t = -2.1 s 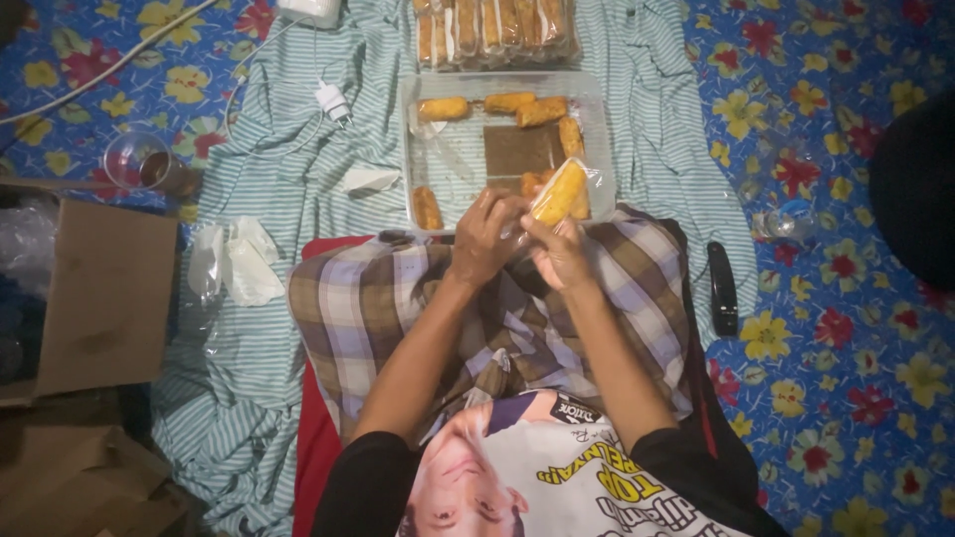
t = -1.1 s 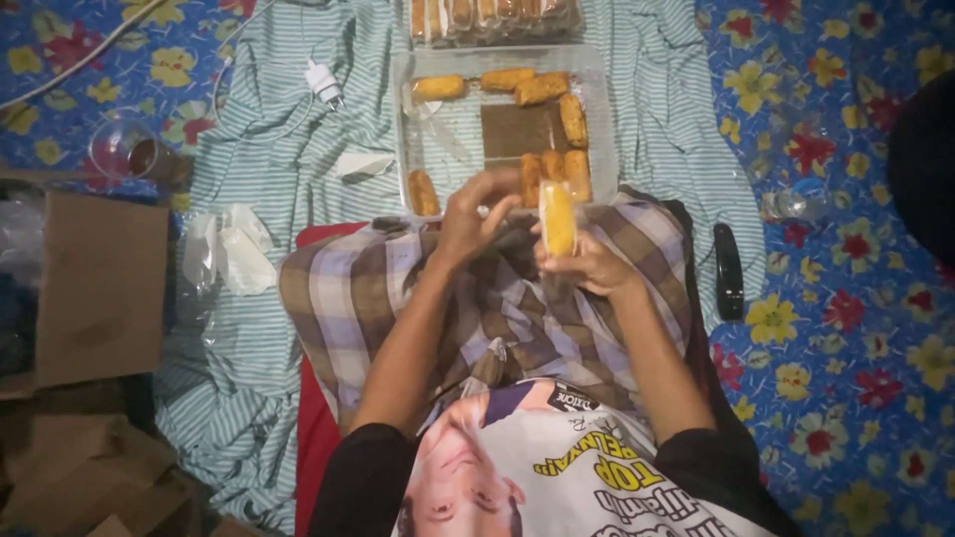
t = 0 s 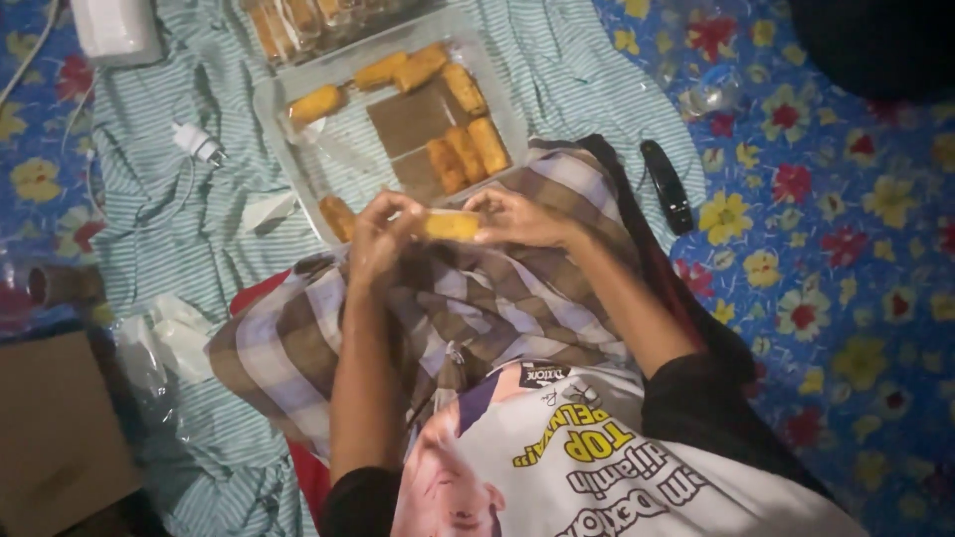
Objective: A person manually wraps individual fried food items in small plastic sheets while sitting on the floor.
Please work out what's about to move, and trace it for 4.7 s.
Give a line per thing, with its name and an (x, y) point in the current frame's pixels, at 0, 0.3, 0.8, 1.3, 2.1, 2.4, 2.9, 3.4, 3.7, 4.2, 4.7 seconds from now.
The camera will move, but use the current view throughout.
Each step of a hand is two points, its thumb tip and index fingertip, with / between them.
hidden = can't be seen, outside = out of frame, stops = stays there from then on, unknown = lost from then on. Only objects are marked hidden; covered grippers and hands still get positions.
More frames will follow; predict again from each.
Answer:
fried roll in clear plastic wrapper: (452, 225) (445, 220) (438, 217) (431, 225) (434, 228) (440, 223) (435, 250) (445, 267) (437, 276) (430, 262) (407, 230)
left hand: (418, 212)/(413, 210) (407, 204)/(405, 207) (398, 196)/(392, 207) (390, 203)/(383, 216) (382, 213)/(397, 206) (403, 229)/(384, 212) (427, 272)/(414, 220) (436, 289)/(421, 241) (419, 285)/(405, 240) (401, 246)/(388, 216) (387, 225)/(368, 197)
right hand: (474, 240)/(465, 207) (480, 217)/(482, 204) (481, 195)/(488, 197) (471, 203)/(482, 211) (483, 209)/(495, 217) (494, 207)/(501, 211) (494, 233)/(504, 242) (515, 246)/(523, 256) (513, 267)/(519, 281) (515, 254)/(517, 271) (508, 207)/(495, 224)

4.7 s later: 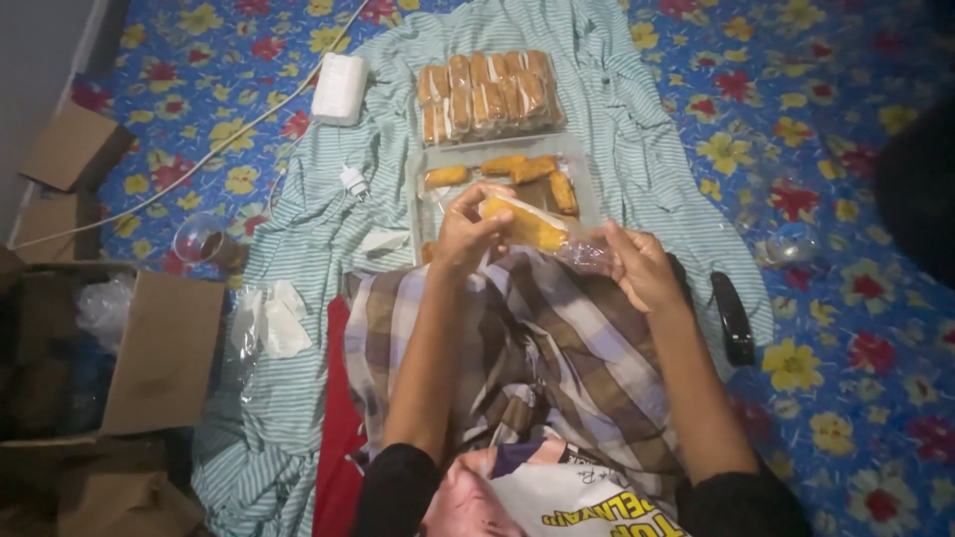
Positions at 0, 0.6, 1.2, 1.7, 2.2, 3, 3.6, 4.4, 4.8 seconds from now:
fried roll in clear plastic wrapper: (525, 224) (515, 190) (559, 170) (567, 157) (553, 165) (556, 160) (551, 161) (559, 162) (560, 162)
left hand: (513, 214)/(505, 194) (511, 191)/(507, 179) (512, 167)/(511, 169) (530, 193)/(530, 164) (532, 195)/(531, 182) (524, 185)/(521, 182) (526, 187)/(530, 176) (533, 196)/(537, 189) (531, 196)/(521, 183)
right hand: (609, 223)/(594, 238) (525, 210)/(525, 172) (569, 165)/(547, 168) (586, 161)/(557, 154) (563, 172)/(543, 167) (532, 196)/(539, 169) (525, 197)/(540, 170) (532, 187)/(549, 169) (532, 187)/(539, 168)

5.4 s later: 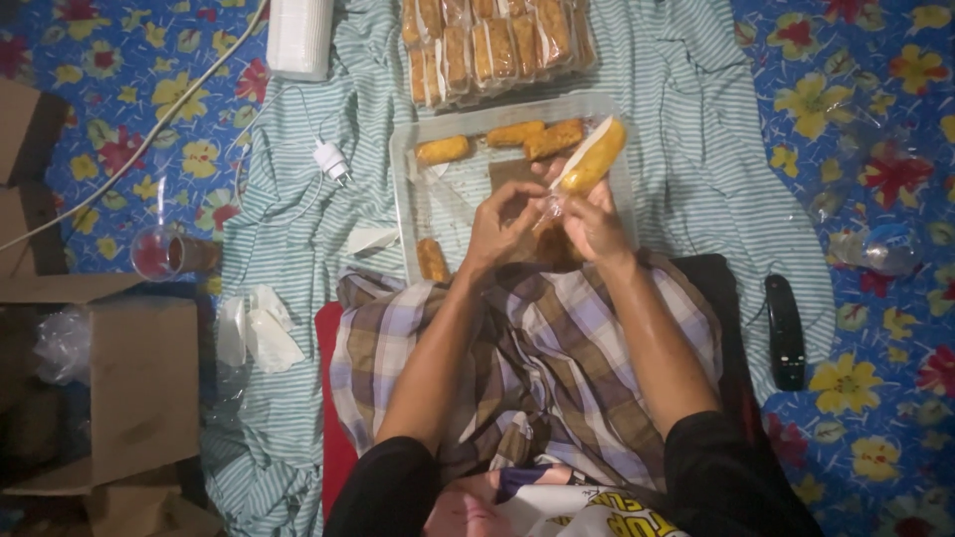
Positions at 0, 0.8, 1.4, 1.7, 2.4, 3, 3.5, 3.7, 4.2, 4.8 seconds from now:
fried roll in clear plastic wrapper: (592, 157) (569, 168) (559, 173) (552, 178) (544, 182) (536, 193) (534, 201) stops
left hand: (546, 204)/(543, 192) (553, 221)/(544, 204) (532, 201)/(523, 205) (523, 198)/(517, 207) (514, 194)/(511, 200) (518, 181)/(501, 186) (519, 178)/(505, 153) (510, 174)/(504, 158) (523, 178)/(514, 170) (504, 168)/(510, 173)
right hand: (554, 201)/(567, 164) (583, 163)/(549, 157) (570, 169)/(539, 166) (555, 177)/(526, 169) (538, 193)/(532, 170) (519, 239)/(528, 202) (516, 245)/(525, 198) (521, 242)/(552, 181) (518, 246)/(538, 193) (516, 247)/(532, 196)

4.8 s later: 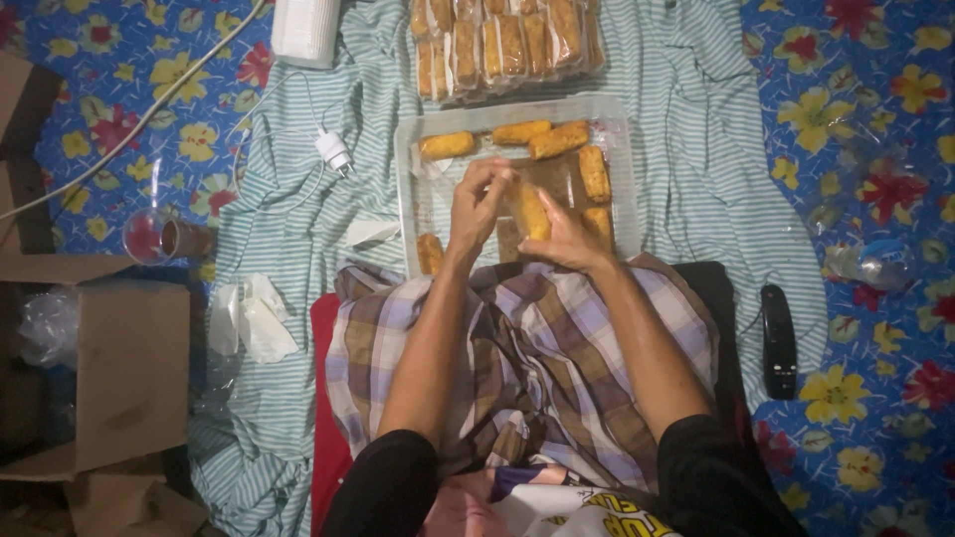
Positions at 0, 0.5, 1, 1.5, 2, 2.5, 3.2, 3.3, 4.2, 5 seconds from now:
fried roll in clear plastic wrapper: (531, 209) (532, 210) (531, 212) (531, 212) (531, 212) (531, 212) (530, 212) (532, 213) (574, 204) (561, 218)
left hand: (508, 169)/(514, 175) (501, 166)/(510, 177) (502, 166)/(513, 181) (497, 162)/(511, 172) (496, 162)/(511, 161) (494, 162)/(509, 159) (495, 163)/(509, 161) (495, 163)/(510, 162) (503, 202)/(499, 204) (514, 216)/(512, 214)
right hand: (515, 249)/(533, 198) (531, 253)/(537, 191) (531, 254)/(533, 196) (528, 252)/(525, 197) (531, 251)/(528, 199) (523, 252)/(524, 194) (525, 253)/(527, 193) (523, 253)/(525, 192) (554, 211)/(573, 190) (559, 218)/(560, 195)

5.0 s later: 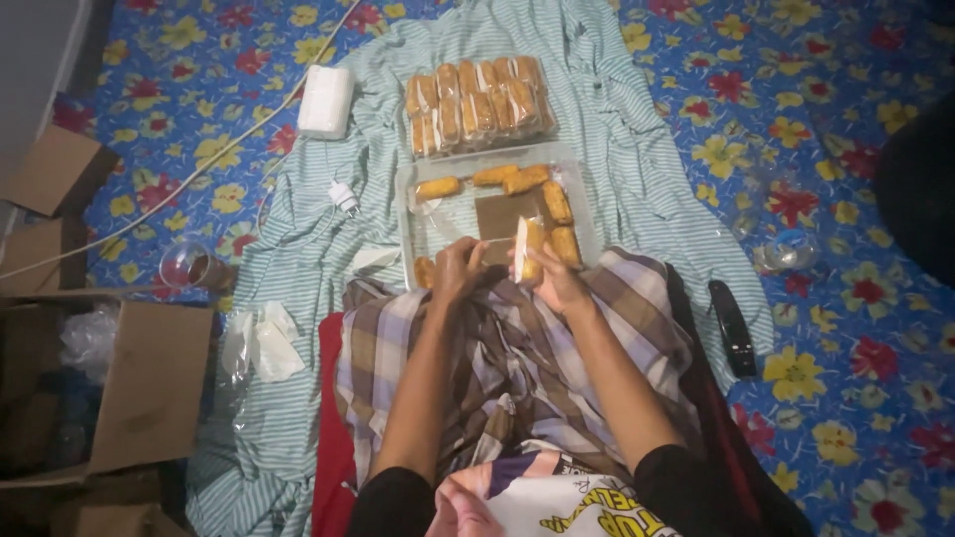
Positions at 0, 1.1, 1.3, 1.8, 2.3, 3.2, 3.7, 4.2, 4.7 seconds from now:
fried roll in clear plastic wrapper: (528, 251) (510, 268) stops
right hand: (526, 248)/(525, 234) (516, 260)/(503, 262) (515, 262)/(501, 259) (517, 261)/(500, 254) (516, 261)/(497, 254) (513, 261)/(497, 253) (514, 260)/(503, 254) (527, 252)/(501, 258) (524, 251)/(497, 260)

